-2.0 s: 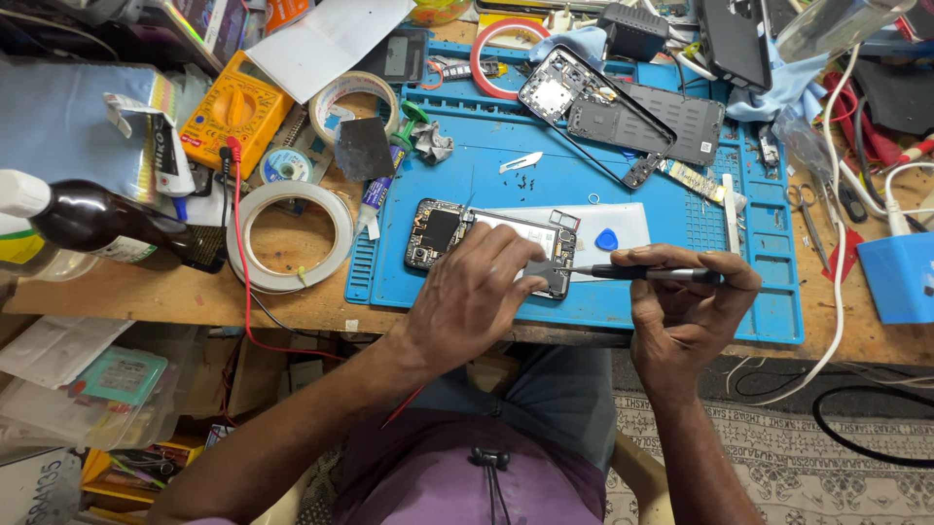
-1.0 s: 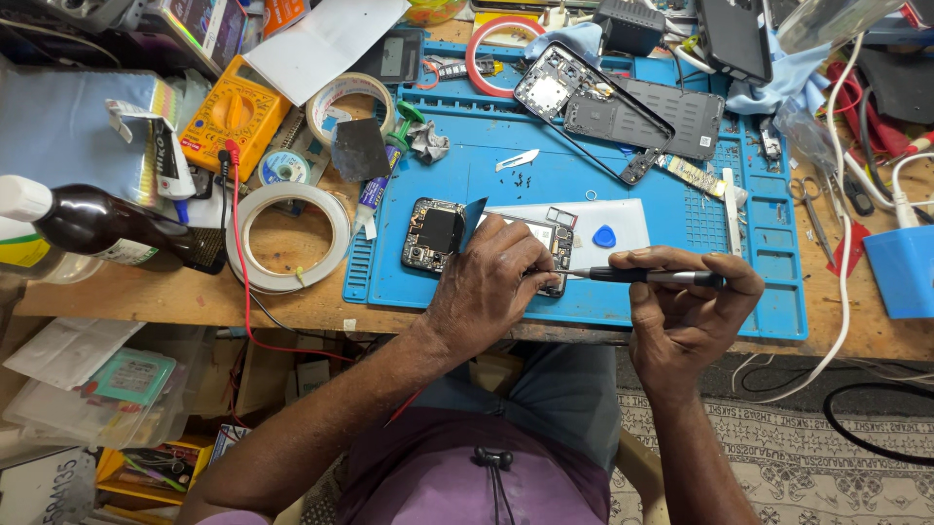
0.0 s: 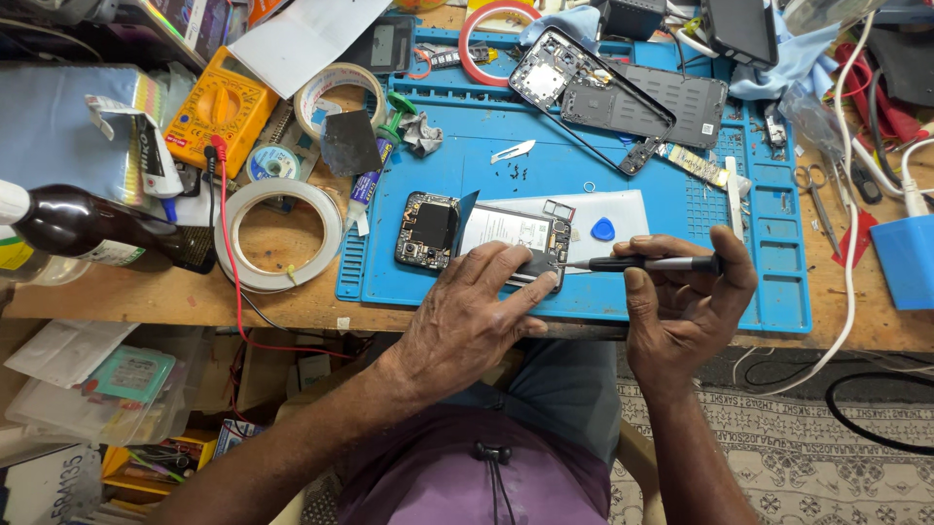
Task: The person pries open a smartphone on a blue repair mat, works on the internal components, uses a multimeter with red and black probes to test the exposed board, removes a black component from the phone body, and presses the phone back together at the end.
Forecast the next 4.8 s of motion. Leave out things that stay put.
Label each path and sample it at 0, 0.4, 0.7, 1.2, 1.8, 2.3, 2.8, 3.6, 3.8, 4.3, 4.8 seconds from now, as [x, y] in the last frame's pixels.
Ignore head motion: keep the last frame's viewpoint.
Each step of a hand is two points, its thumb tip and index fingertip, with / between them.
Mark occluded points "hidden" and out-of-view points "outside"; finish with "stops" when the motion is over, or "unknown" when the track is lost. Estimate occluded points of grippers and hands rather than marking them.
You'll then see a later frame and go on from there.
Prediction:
black and grey precision screwdriver: [645, 264] [632, 247] [634, 245] [631, 247] [635, 242] [634, 244] [581, 235] [563, 243] stops
right hand: [633, 271]/[716, 239] [615, 254]/[695, 213] [617, 251]/[695, 210] [615, 252]/[688, 213] [621, 243]/[698, 204] [616, 249]/[691, 209] [556, 252]/[584, 195] [554, 264]/[549, 198] [551, 258]/[544, 189] stops

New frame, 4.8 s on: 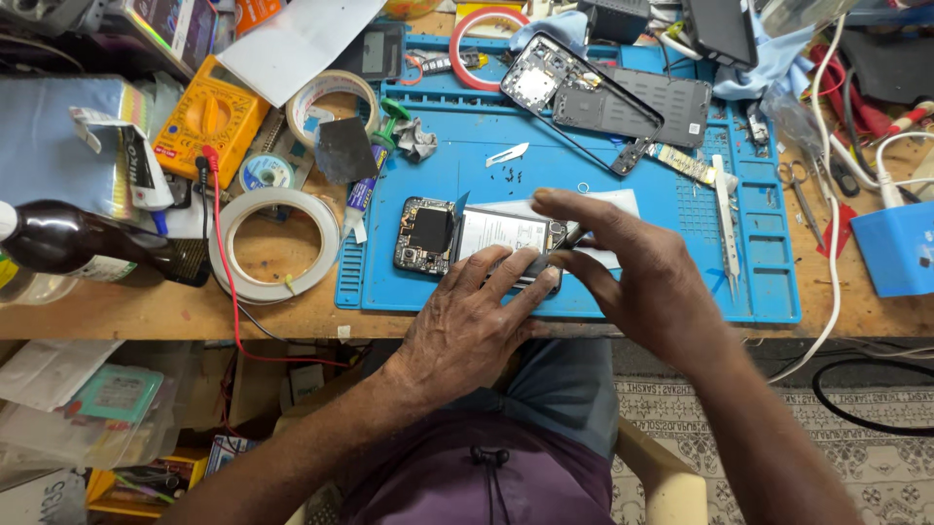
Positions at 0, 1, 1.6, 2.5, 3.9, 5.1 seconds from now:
black and grey precision screwdriver: [568, 241] [709, 196] [684, 235] stops
left hand: [539, 330]/[553, 268] [538, 324]/[548, 273] [437, 274]/[421, 213] [412, 221]/[398, 169] [409, 229]/[392, 175] [457, 220]/[445, 193]
right hand: [547, 264]/[544, 192] [677, 209]/[802, 140] [550, 319]/[551, 268] [486, 257]/[462, 217] [473, 252]/[464, 181] [488, 215]/[484, 196]

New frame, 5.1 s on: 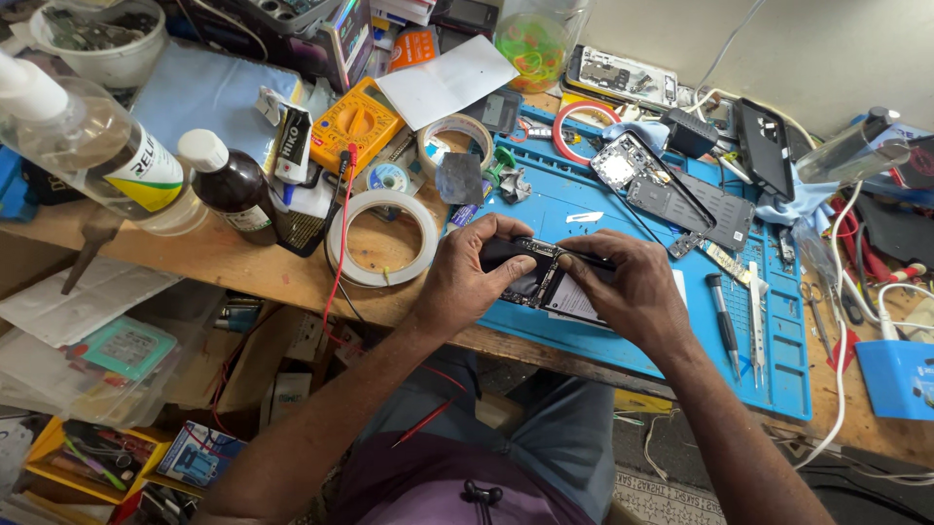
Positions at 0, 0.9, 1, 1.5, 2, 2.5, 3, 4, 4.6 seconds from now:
left hand: [534, 261]/[529, 236] [536, 264]/[528, 241] [536, 264]/[528, 241] [541, 274]/[537, 244] [541, 285]/[543, 262] [540, 285]/[546, 266] [538, 284]/[547, 264] [536, 283]/[545, 260] [529, 268]/[543, 244]
right hand: [561, 264]/[558, 247] [561, 270]/[557, 256] [564, 269]/[554, 250] [565, 279]/[560, 261] [563, 294]/[560, 264] [555, 295]/[561, 269] [556, 293]/[562, 266] [558, 285]/[556, 263] [555, 322]/[578, 249]

